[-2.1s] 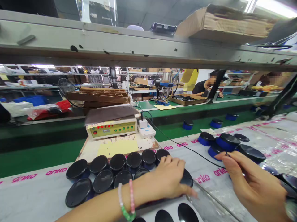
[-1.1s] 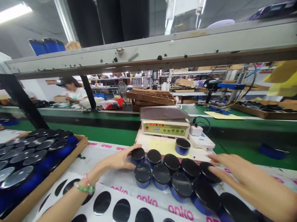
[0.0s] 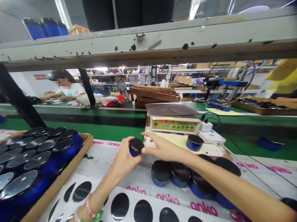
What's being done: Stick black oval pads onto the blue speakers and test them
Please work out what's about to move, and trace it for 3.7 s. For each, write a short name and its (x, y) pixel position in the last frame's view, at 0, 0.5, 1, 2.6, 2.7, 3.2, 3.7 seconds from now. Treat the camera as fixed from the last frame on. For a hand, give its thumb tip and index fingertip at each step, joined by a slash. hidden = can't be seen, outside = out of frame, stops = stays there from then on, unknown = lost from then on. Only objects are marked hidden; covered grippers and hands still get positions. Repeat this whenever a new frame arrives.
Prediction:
blue speaker with black top: (136, 147) (121, 151) (122, 151) stops
blue speaker with black top: hidden (164, 154) (143, 151) (128, 165) stops
blue speaker with black top: (161, 172) (161, 172) (161, 172) (171, 158) (177, 157) (185, 158) (200, 160)
blue speaker with black top: hidden hidden hidden (272, 143) (272, 143) (262, 142) (278, 195)
left hand: (138, 154)/(134, 138) (144, 156)/(145, 149) (125, 142)/(123, 141) (175, 158)/(167, 143) (180, 154)/(172, 139) (195, 162)/(193, 157) (226, 155)/(292, 193)
right hand: (144, 149)/(142, 136) (162, 158)/(158, 153) (140, 151)/(138, 149) unknown

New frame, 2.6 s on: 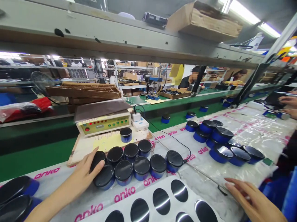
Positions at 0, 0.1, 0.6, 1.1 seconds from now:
blue speaker with black top: (97, 162) (98, 160) (93, 161) (82, 164)
blue speaker with black top: (165, 118) (165, 118) (164, 118) (123, 170)
left hand: (102, 159)/(98, 146) (103, 155)/(99, 141) (101, 161)/(107, 154) (118, 145)/(148, 155)
right hand: (225, 181)/(221, 177) (209, 172)/(202, 163) (167, 115)/(169, 114) (134, 166)/(127, 140)

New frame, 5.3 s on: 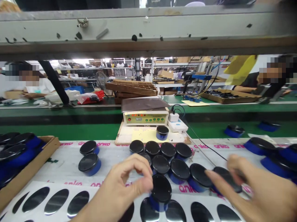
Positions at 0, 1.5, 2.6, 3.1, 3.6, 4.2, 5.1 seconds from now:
blue speaker with black top: (152, 150) (152, 150) (152, 150) (152, 150) (152, 150) (146, 148) (149, 149)
blue speaker with black top: (136, 149) (136, 149) (133, 152) (150, 150) (150, 151) (134, 155) (134, 155)
blue speaker with black top: (145, 160) (135, 171) (104, 150) stops
blue speaker with black top: (179, 171) (179, 171) (179, 171) (179, 171) (179, 171) (179, 171) (182, 179)
blue speaker with black top: (161, 191) (161, 191) (161, 191) (161, 191) (161, 191) (161, 191) (150, 185)
left hand: (152, 177)/(151, 181) (139, 179)/(141, 153) (107, 154)/(107, 144) (142, 159)/(149, 144) (150, 158)/(154, 142) (155, 172)/(163, 156) (148, 204)/(153, 173)

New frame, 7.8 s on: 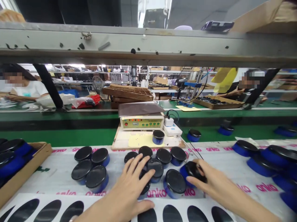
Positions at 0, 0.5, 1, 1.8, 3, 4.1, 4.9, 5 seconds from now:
blue speaker with black top: (163, 157) (163, 157) (163, 157) (163, 157) (163, 157) (163, 157) (169, 154) (169, 154)
blue speaker with black top: (178, 156) (178, 156) (178, 156) (178, 156) (178, 156) (178, 156) (182, 153) (183, 150)
blue speaker with black top: (193, 173) (186, 174) stops
blue speaker with black top: (194, 136) (193, 133) (172, 171) (158, 182) (168, 181) (236, 184) (209, 181) (209, 181)
black test cable with plug: hidden hidden (200, 160) (177, 183) (180, 179) hidden (181, 146) (184, 142)
left hand: (148, 203)/(155, 172) (154, 201)/(161, 168) (162, 154)/(178, 160) (174, 202)/(152, 159) (170, 183)/(171, 167) (240, 200)/(225, 168) (174, 162)/(169, 149) (176, 165)/(171, 143)
right hand: (191, 176)/(194, 173) (192, 130)/(195, 131) (190, 170)/(193, 181) (177, 182)/(174, 194) (178, 183)/(166, 155) unknown

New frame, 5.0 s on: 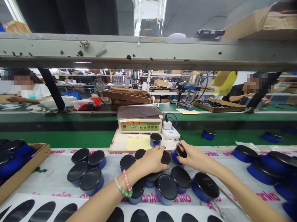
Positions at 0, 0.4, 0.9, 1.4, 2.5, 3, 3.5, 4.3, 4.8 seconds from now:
blue speaker with black top: (165, 158) (163, 158) (160, 159) (163, 160) (67, 174) (56, 188) (56, 186) (55, 184) (49, 176)
blue speaker with black top: (179, 154) (169, 153) (46, 164) (50, 174) (50, 174) (50, 174) (63, 165) (64, 163) (67, 158)
black test cable with plug: (180, 147) (175, 142) (170, 140) (161, 154) (162, 137) (155, 146) (108, 148) (91, 164) (133, 124)
left hand: (171, 170)/(167, 148) (179, 167)/(174, 140) (61, 162)/(51, 156) (135, 185)/(138, 172) (78, 179)/(67, 162) (51, 175)/(42, 167) (73, 139)/(86, 147) (59, 195)/(71, 161) (87, 193)/(95, 154)
right hand: (181, 157)/(181, 152) (165, 145)/(173, 150) (170, 149)/(171, 146) (162, 164)/(163, 160) (147, 147)/(148, 136) (141, 152)/(142, 142) (108, 161)/(107, 157) (95, 195)/(92, 177) (126, 130)/(133, 130)

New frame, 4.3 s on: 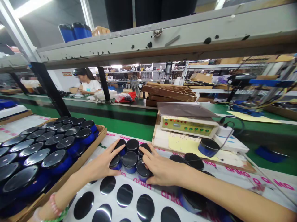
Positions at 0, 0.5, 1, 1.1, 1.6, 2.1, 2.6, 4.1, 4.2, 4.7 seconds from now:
blue speaker with black top: (194, 162) (194, 162) (198, 162) (200, 162) (209, 165) (209, 165) (209, 165) (206, 164) (204, 163) (208, 160)
blue speaker with black top: (115, 162) (111, 154) stops
blue speaker with black top: (177, 160) (177, 160) (177, 160) (177, 160) (182, 166) (191, 166) (190, 166) (190, 166) (190, 166) (188, 160)
blue speaker with black top: (244, 217) (244, 217) (244, 217) (244, 217) (244, 217) (244, 217) (245, 217) outside stops
blue speaker with black top: (275, 216) (275, 216) (275, 217) (267, 210) (230, 175) (230, 175) (230, 175) hidden hidden hidden
blue speaker with black top: outside outside outside outside outside (280, 209) stops
black test cable with plug: (142, 154) (201, 124) (273, 201) (269, 199) outside (266, 179) hidden (216, 162) (206, 162) (212, 155)
left hand: (118, 172)/(125, 146) (144, 181)/(148, 146) (212, 167)/(196, 153) (215, 170)/(199, 156) (207, 188)/(191, 157) (210, 201)/(195, 161) outside/(203, 185) (199, 195)/(196, 176) (185, 173)/(188, 161) (199, 173)/(189, 151)
right hand: (149, 185)/(144, 166) (193, 130)/(198, 131) outside/(288, 221) outside/(274, 210) outside (260, 192)/(263, 187) outside/(236, 207) (214, 173)/(218, 173) (207, 171)/(210, 167) (209, 164)/(206, 157)

